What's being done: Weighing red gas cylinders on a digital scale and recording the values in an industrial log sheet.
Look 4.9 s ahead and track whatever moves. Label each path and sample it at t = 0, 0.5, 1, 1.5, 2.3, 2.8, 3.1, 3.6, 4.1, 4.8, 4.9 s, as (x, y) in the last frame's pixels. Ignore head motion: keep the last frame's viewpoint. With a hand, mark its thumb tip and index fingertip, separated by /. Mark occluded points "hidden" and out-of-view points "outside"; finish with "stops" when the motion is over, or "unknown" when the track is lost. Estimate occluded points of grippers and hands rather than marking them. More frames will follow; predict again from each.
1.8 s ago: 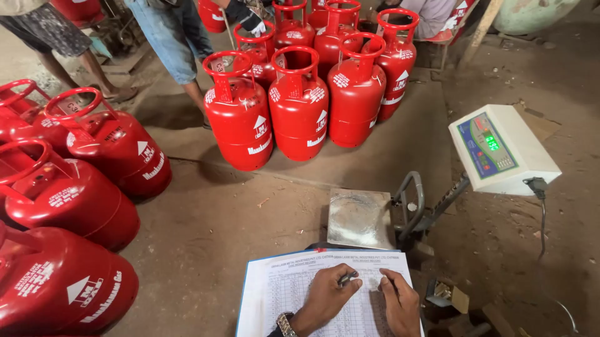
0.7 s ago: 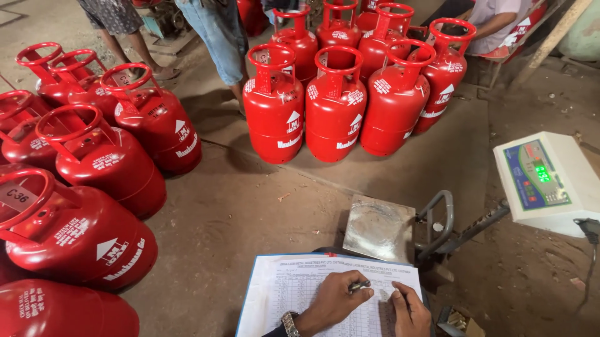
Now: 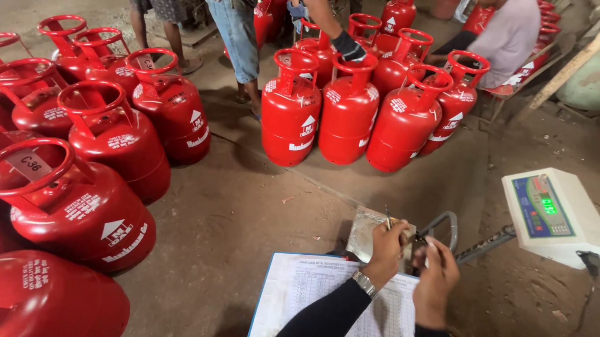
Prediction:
black pen: (388, 221) (383, 229) (385, 230) (384, 231) (384, 235) (384, 235) (394, 241) (394, 240) (392, 240) (389, 238) (389, 237)
white chalk piece: (421, 241) (398, 241) (399, 244) (398, 245) (399, 249) (402, 246) (408, 250) (409, 249) (409, 247) stops
left hand: (405, 222)/(405, 228) (396, 232)/(397, 237) (398, 234)/(397, 241) (398, 235)/(397, 241) (398, 239)/(399, 244) (395, 237)/(402, 240) (405, 241)/(411, 243) (405, 243)/(410, 248) (404, 241)/(411, 244) (400, 240)/(408, 244) (399, 238)/(406, 242)
right hand: (431, 247)/(428, 240) (406, 244)/(402, 240) (406, 246)/(400, 242) (405, 247)/(400, 244) (407, 252)/(401, 248) (409, 251)/(406, 246) (416, 251)/(412, 247) (415, 251)/(412, 246) (416, 252)/(413, 247) (412, 251)/(411, 248) (411, 249)/(408, 245)

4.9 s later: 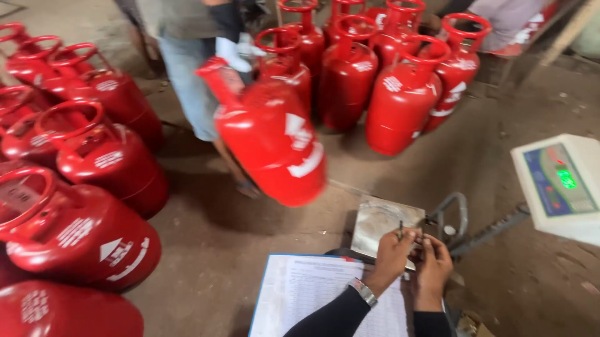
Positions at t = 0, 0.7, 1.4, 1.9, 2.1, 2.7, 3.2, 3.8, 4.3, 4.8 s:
black pen: (400, 230) (416, 190) (433, 146) (419, 217) (401, 249) (354, 265) (364, 317) (363, 314) (354, 316) (370, 327)
white chalk piece: (419, 238) (433, 241) (439, 242) (434, 240) (444, 249) (440, 252) (470, 192) (465, 188) (427, 241) hidden
log sheets on blue folder: (342, 300) (342, 300) (342, 300) (376, 312) (378, 312) (375, 303) (373, 300) (377, 299) (364, 315) (377, 326)
left hand: (411, 231)/(419, 234) (400, 162)/(395, 148) (445, 151)/(445, 138) (430, 226)/(436, 218) (412, 256)/(413, 248) (371, 254)/(377, 262) (362, 314)/(369, 309) (369, 321)/(374, 315) (358, 323)/(364, 316) (369, 305)/(398, 314)
right hand: (426, 240)/(423, 236) (435, 241)/(430, 237) (438, 241)/(432, 237) (433, 238)/(430, 236) (438, 240)/(437, 236) (435, 245)/(435, 237) (470, 191)/(471, 187) (466, 194)/(466, 189) (424, 243)/(425, 240) (370, 336)/(375, 322)

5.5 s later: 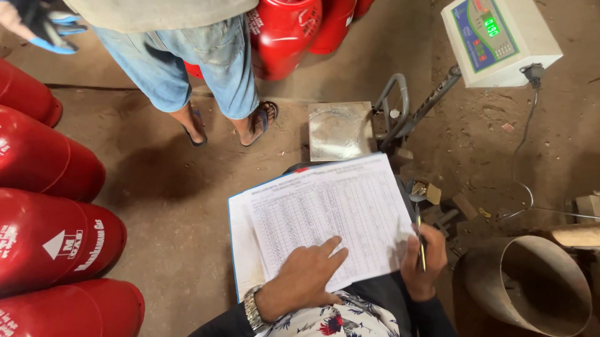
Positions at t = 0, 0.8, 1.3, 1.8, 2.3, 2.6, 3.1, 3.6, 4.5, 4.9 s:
black pen: (420, 242) (411, 222) (414, 250) (372, 268) (373, 245) (364, 244) (359, 245) (359, 244) stops
log sheets on blue folder: (326, 229) (324, 220) (331, 218) (336, 220) (330, 222) (328, 219) (328, 215) (328, 213) (327, 216) (323, 224)
left hand: (337, 302)/(343, 251) (342, 281)/(348, 240) (346, 280)/(351, 241) (346, 256)/(334, 214) (267, 228)/(267, 211) (266, 228)/(267, 215) (266, 227)/(267, 215) (265, 228)/(267, 216) (265, 230)/(264, 215) (298, 147)/(272, 110)
right hand: (412, 237)/(417, 230) (403, 212)/(410, 199) (395, 247)/(422, 226) (365, 254)/(361, 234) (369, 246)/(361, 248) (347, 234)/(345, 232) (344, 232)/(344, 236) (344, 231)/(344, 235) (345, 230)/(346, 235) (337, 225)/(338, 213)

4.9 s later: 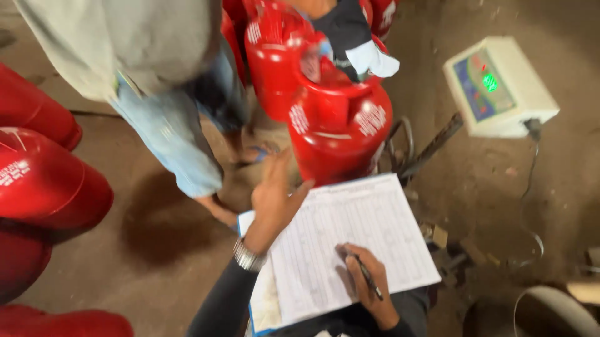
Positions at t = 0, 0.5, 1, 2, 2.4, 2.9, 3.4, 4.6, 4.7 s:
black pen: (367, 276) (366, 280) (353, 263) (326, 229) (338, 229) (340, 231) (338, 230) (411, 287) (400, 283)
white chalk piece: hidden hidden hidden hidden hidden (385, 122) (374, 153) (346, 258) (345, 259)
left hand: (311, 183)/(289, 148) (356, 101)/(348, 93) (357, 97)/(351, 83) (338, 221)/(345, 207) (349, 225)/(352, 234) (352, 227)/(352, 239) (350, 224)/(351, 236) (352, 259)/(352, 258) (348, 258)/(349, 256)
right hand: (346, 260)/(347, 248) (350, 262)/(346, 257) (308, 296)/(304, 277) (363, 236)/(365, 228) (389, 143)/(392, 136) (381, 130)/(380, 129) (378, 154)/(380, 154) (387, 285)/(419, 266) (385, 281)/(404, 261)

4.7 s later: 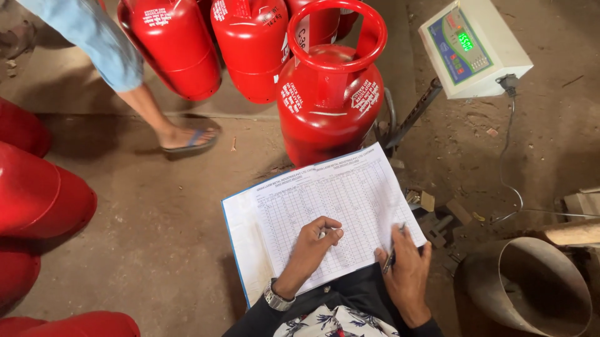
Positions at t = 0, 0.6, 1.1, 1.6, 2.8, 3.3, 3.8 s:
black pen: (393, 251) (355, 251) (347, 258) (348, 261) (351, 257) (345, 255) (325, 232)
white chalk piece: (337, 232) hidden hidden hidden hidden (322, 236) (344, 215)
left hand: (340, 231)/(341, 229) (272, 228)/(272, 211) (273, 227)/(272, 216) (273, 229)/(272, 217) (273, 229)/(265, 212) (318, 221)/(326, 212) (333, 211)/(346, 207)
right hand: (378, 250)/(396, 229) (346, 254)/(337, 234) (331, 248)/(332, 248) (332, 248)/(334, 251) (336, 244)/(337, 250) (331, 242)/(334, 232) (349, 219)/(346, 210)

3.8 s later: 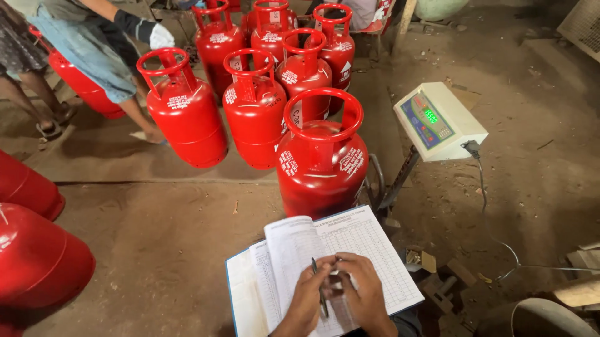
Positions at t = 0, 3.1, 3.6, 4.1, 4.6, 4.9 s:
black pen: (320, 287) hidden (290, 251) (310, 226) stops
white chalk piece: (336, 269) hidden hidden hidden (325, 222) (323, 217)
right hand: (340, 272)/(337, 264) (280, 300)/(277, 294) unknown

